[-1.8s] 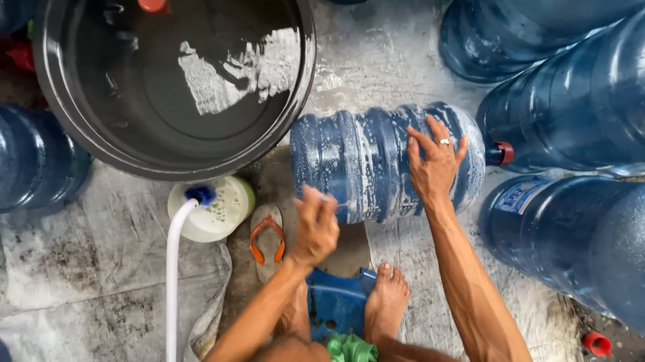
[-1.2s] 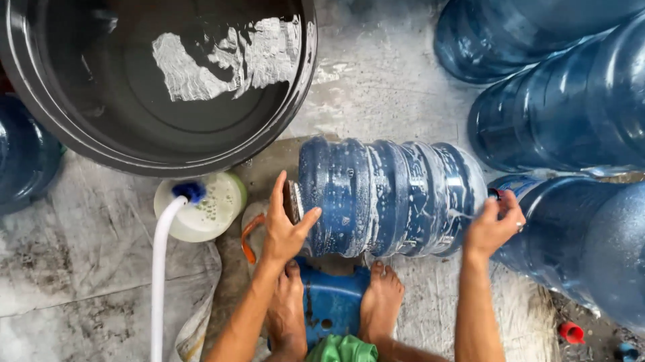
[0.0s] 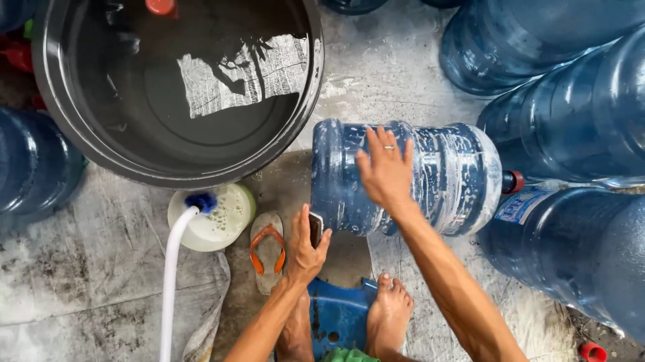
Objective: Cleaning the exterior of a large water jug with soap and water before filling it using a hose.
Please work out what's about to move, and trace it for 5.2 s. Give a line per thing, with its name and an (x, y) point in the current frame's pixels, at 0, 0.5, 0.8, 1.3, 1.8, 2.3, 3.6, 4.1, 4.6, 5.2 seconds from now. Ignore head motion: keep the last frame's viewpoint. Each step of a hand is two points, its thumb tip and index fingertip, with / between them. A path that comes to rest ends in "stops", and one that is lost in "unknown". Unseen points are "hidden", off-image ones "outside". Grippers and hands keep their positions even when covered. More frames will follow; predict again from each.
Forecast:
large blue water jug: (405, 179) (398, 188) (400, 195) (401, 201) (398, 193) (408, 167) (360, 193) (359, 190) (377, 200) (406, 196)
dark scrubbing sponge: (314, 228) (317, 196) (332, 137) (321, 129) (331, 125) (332, 132) (308, 184) (304, 165) (357, 165) (365, 139)
red jug cap: (515, 182) (495, 191) (498, 198) (504, 203) (494, 189) (506, 168) hidden hidden (465, 193) (515, 186)
left hand: (329, 231)/(305, 204) (334, 199)/(312, 166) (344, 146)/(324, 115) (333, 135)/(318, 121) (339, 142)/(331, 113) (340, 143)/(333, 110) (308, 189)/(306, 169) (307, 169)/(300, 148) (357, 169)/(364, 149) (370, 150)/(365, 127)
right hand: (360, 150)/(368, 132) (359, 175)/(364, 149) (356, 195)/(363, 169) (358, 211)/(366, 184) (356, 197)/(361, 170) (364, 139)/(366, 121) (350, 207)/(358, 182) (350, 212)/(359, 186) (353, 228)/(364, 203) (384, 205)/(396, 181)

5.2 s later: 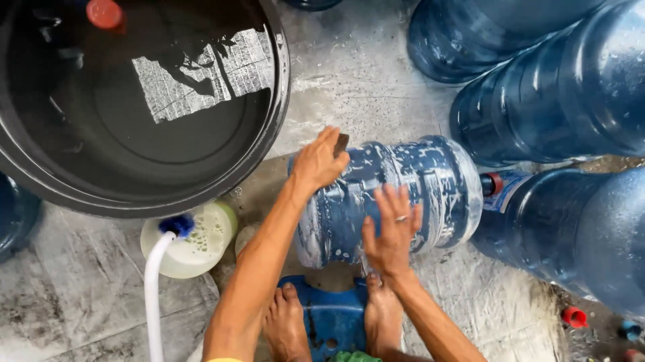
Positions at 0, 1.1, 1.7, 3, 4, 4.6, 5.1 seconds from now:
large blue water jug: (388, 201) (384, 191) (378, 167) (390, 204) (357, 178) (374, 173) (389, 163)
dark scrubbing sponge: (341, 145) (361, 143) hidden (331, 164) (303, 196) (323, 210) (337, 219)
red jug cap: (495, 184) (496, 154) (488, 132) (492, 153) (355, 57) (341, 58) (366, 46)
left hand: (346, 157)/(339, 131) (371, 151)/(353, 129) (386, 150)/(359, 115) (336, 155)/(322, 157) (308, 203)/(276, 175) (363, 223)/(338, 199) (334, 205)/(330, 199)
right hand: (367, 214)/(377, 189) (414, 209)/(408, 169) (404, 141)/(405, 121) (428, 215)/(433, 195) (404, 156)/(410, 155) (416, 180)/(442, 165) (427, 177)/(453, 164)

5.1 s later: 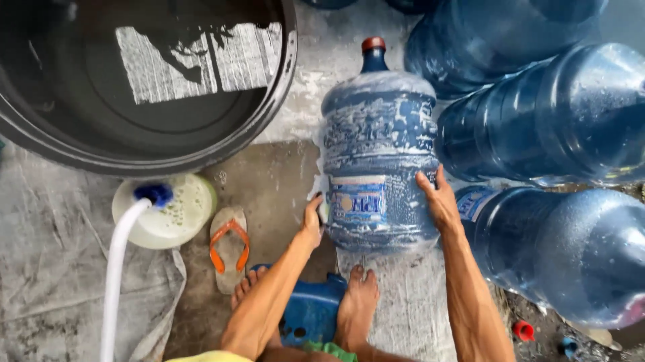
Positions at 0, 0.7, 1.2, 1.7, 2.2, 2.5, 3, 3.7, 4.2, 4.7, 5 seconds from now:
large blue water jug: (381, 159) (379, 156) (362, 163) (363, 161) (362, 164) (365, 166) (341, 157) (339, 144) (328, 144) (335, 149) (333, 155)
dark scrubbing sponge: (324, 209) (311, 195) (313, 190) (310, 163) (327, 170) (300, 185) hidden hidden hidden hidden hidden
light blue plastic cup: hidden hidden hidden hidden hidden hidden hidden outside (31, 10) (136, 61) (252, 30)
red jug cap: (374, 44) (397, 47) (392, 57) (381, 50) (379, 53) (374, 55) (353, 35) (360, 19) (343, 19) (353, 23) (341, 26)
left hand: (323, 194)/(319, 190) (318, 186)/(323, 189) (330, 221)/(323, 171) (320, 172)/(311, 144) (337, 183)/(323, 153) (307, 200)/(298, 172) (147, 172)/(144, 158) outside (40, 38)/(35, 54) (153, 82)/(152, 80) (251, 59)/(225, 47)
right hand: (417, 173)/(440, 166) (425, 175)/(420, 178) (400, 197)/(394, 198) (385, 171)/(418, 172) (397, 176)/(418, 178) (407, 174)/(420, 174) (329, 147)/(370, 114) (328, 147)/(367, 109) (330, 144)/(368, 110) (324, 144)/(368, 108) (310, 149)/(351, 112)

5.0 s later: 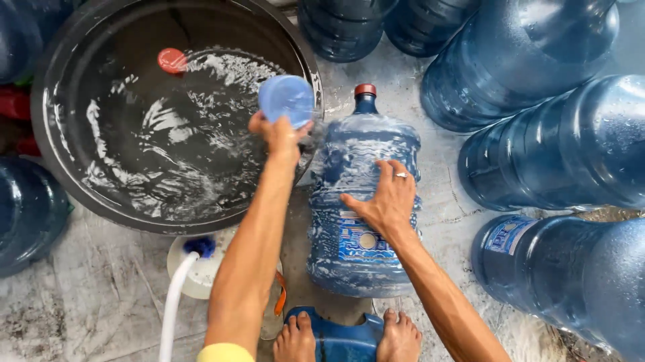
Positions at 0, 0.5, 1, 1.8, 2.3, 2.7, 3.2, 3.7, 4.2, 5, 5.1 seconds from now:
large blue water jug: (365, 203) (367, 202) (371, 203) (387, 209) (377, 197) (395, 197) (420, 166) (375, 189) (372, 211) (384, 243) (385, 240)
light blue plastic cup: (286, 101) (340, 152) (219, 154) (216, 151) (265, 159) (427, 125) (199, 138) (259, 132) (372, 83) (370, 150) (323, 132)
red jug cap: (365, 90) (372, 92) (385, 97) (418, 108) (406, 105) (399, 97) (392, 88) (384, 78) (402, 78) (418, 108) (419, 110)
left hand: (285, 123)/(261, 114) (328, 167)/(312, 137) (235, 170)/(232, 164) (217, 177)/(188, 160) (275, 180)/(276, 168) (410, 144)/(374, 101) (207, 160)/(172, 153) (270, 156)/(268, 136) (357, 90)/(351, 84) (365, 157)/(342, 138) (327, 149)/(317, 136)
right hand: (343, 199)/(379, 162) (355, 177)/(366, 145) (334, 297)/(333, 252) (358, 314)/(371, 257) (357, 293)/(348, 245) (407, 192)/(406, 136) (436, 200)/(436, 142) (363, 271)/(340, 250) (327, 309)/(316, 290) (396, 134)/(415, 115) (395, 133)/(418, 114)

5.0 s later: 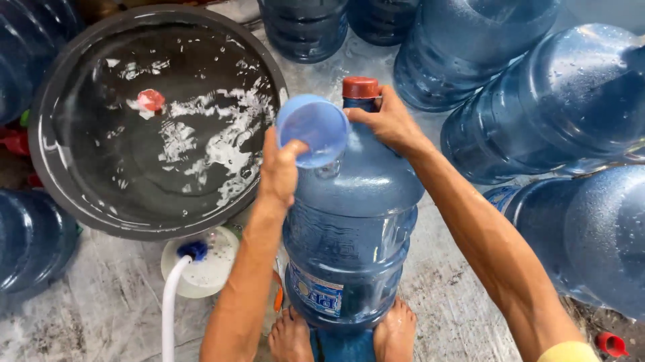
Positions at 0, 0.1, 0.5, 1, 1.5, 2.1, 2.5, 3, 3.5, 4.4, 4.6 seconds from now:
large blue water jug: (350, 221) (351, 218) (351, 180) (324, 179) (342, 175) (322, 184) (324, 191) (317, 190) (350, 183) (343, 169) (338, 168)
light blue plastic cup: (312, 131) (274, 122) (193, 166) (235, 41) (226, 52) (172, 131) (172, 131) (172, 131) (172, 131) (172, 131) (165, 135)
red jug cap: (361, 87) (362, 88) (379, 97) (292, 91) (323, 80) (272, 141) (269, 159) (263, 158) (195, 145) (198, 184) (198, 184)
left hand: (309, 138)/(294, 125) (278, 137)/(276, 128) (206, 183)/(169, 178) (259, 70)/(257, 43) (233, 91)/(190, 63) (293, 108)/(270, 128) (284, 122)/(265, 146) (253, 124)/(244, 149) (177, 113)/(194, 152) (124, 135)/(126, 168) (165, 148)/(170, 151)
right hand: (343, 114)/(363, 95) (341, 114)/(365, 94) (358, 129)/(379, 76) (291, 131)/(292, 88) (303, 128)/(324, 118) (266, 186)/(279, 131) (267, 201)/(272, 141) (253, 199)/(270, 148) (312, 136)/(336, 126) (341, 120)/(349, 102) (329, 122)/(340, 102)

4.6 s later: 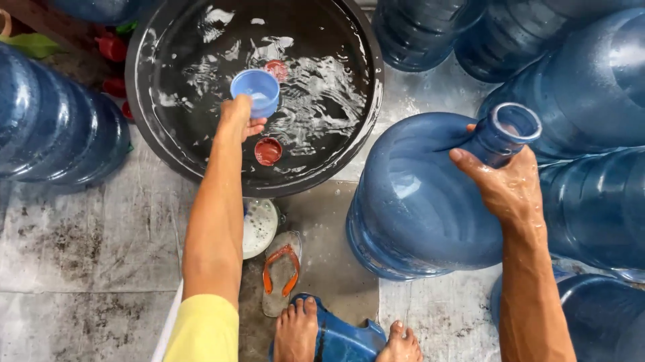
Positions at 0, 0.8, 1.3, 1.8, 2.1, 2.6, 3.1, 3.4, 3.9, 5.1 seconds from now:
large blue water jug: (431, 195) (408, 198) (410, 195) (437, 185) (448, 194) (448, 208) (457, 239) (458, 248) stops
light blue plastic cup: (255, 93) (309, 52) (550, 101) (395, 100) (355, 155) (368, 134) stops
red jug cap: (267, 152) (267, 152) (267, 152) (271, 161) (273, 165) (277, 173) (425, 168) outside (515, 339) outside
left hand: (249, 105)/(248, 109) (312, 76)/(309, 65) (465, 72)/(438, 20) (332, 110)/(318, 91) (315, 153)/(297, 127) (285, 162)/(276, 164) (439, 171)/(421, 148) outside (516, 255)/(521, 227) (245, 193)/(249, 189)
right hand: (452, 150)/(467, 132) (389, 166)/(433, 125) (405, 153)/(457, 104) (486, 138)/(508, 119) (496, 153)/(516, 139) (477, 189)/(502, 155) outside/(538, 204) outside (533, 326)/(518, 314) outside

